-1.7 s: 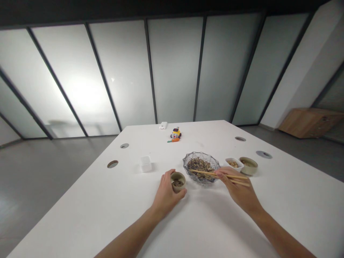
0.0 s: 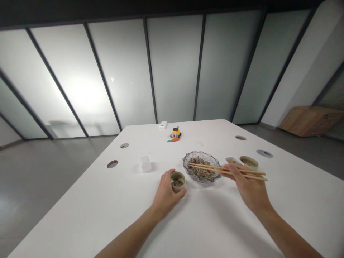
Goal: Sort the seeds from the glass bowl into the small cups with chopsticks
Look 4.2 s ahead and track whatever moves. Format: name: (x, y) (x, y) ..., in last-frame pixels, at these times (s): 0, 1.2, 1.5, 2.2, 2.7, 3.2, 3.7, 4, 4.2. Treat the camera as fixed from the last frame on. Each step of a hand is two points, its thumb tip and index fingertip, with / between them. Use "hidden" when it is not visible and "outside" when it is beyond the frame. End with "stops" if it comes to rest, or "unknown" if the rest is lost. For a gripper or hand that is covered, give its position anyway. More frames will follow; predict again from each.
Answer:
pair of wooden chopsticks: (227, 171) (223, 176) (220, 177) (223, 175) (220, 177) (219, 177) (225, 170) (222, 168) (222, 169)
right hand: (228, 163)/(225, 167) (219, 172)/(217, 176) (215, 177)/(212, 179) (221, 172)/(217, 175) (217, 175)/(213, 177) (215, 177)/(211, 178) (229, 164)/(223, 167) (236, 161)/(231, 165) (237, 161)/(233, 165)

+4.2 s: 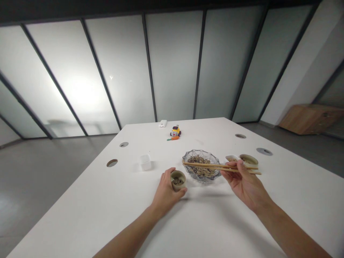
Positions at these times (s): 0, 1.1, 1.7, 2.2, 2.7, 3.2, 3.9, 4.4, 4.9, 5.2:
pair of wooden chopsticks: (221, 168) (221, 175) (221, 175) (228, 170) (233, 171) (231, 171) (221, 172) (236, 167) (227, 172) (229, 171)
right hand: (237, 160)/(233, 164) (227, 167)/(220, 173) (217, 172)/(214, 173) (232, 164)/(225, 167) (230, 166)/(226, 170) (229, 167)/(224, 170) (234, 160)/(229, 167) (241, 160)/(233, 163) (223, 169)/(220, 171) (226, 167)/(222, 170)

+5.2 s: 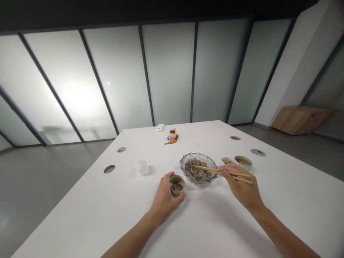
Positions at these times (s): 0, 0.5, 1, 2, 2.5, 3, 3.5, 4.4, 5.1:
pair of wooden chopsticks: (223, 173) (220, 174) (226, 167) (220, 172) (222, 173) (220, 173) (222, 172) (218, 176) (216, 177)
right hand: (220, 168)/(217, 172) (217, 170)/(215, 173) (233, 161)/(227, 165) (218, 169)/(216, 171) (217, 170)/(215, 173) (218, 170)/(215, 173) (220, 167)/(217, 171) (215, 173)/(212, 175) (211, 175)/(209, 177)

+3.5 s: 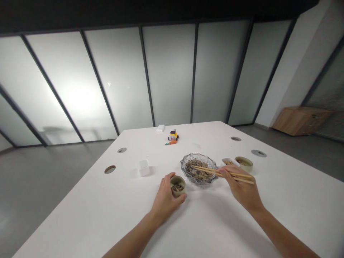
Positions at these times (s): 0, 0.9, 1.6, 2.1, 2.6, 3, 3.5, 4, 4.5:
pair of wooden chopsticks: (223, 173) (219, 176) (217, 178) (226, 170) (225, 174) (223, 176) (228, 170) (218, 173) (221, 171)
right hand: (221, 168)/(218, 172) (216, 174)/(213, 176) (213, 176)/(210, 178) (227, 164)/(222, 168) (223, 169)/(219, 172) (220, 171)/(217, 174) (230, 163)/(224, 167) stops

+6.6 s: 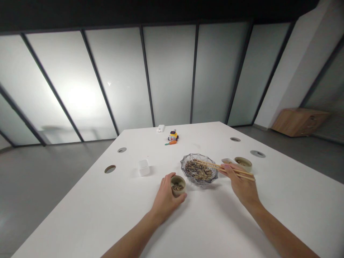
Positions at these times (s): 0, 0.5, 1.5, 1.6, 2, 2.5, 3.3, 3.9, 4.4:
pair of wooden chopsticks: (223, 169) (219, 166) (224, 169) (223, 169) (218, 169) (223, 170) (221, 169) (211, 174) (220, 173)
right hand: (224, 164)/(220, 167) (228, 161)/(228, 164) (226, 161)/(224, 164) (228, 161)/(226, 165) (226, 162)/(226, 163) (224, 164)/(220, 168) (227, 162)/(225, 165) (221, 165)/(220, 168) (217, 169)/(215, 173)

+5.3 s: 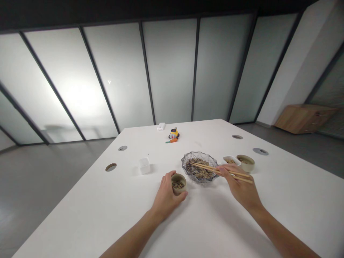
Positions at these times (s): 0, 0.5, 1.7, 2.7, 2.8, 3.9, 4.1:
right hand: (220, 166)/(216, 170) (229, 160)/(230, 161) (228, 162)/(224, 165) (220, 168)/(217, 169) (217, 169)/(214, 170) (230, 158)/(228, 162) (226, 162)/(224, 166)

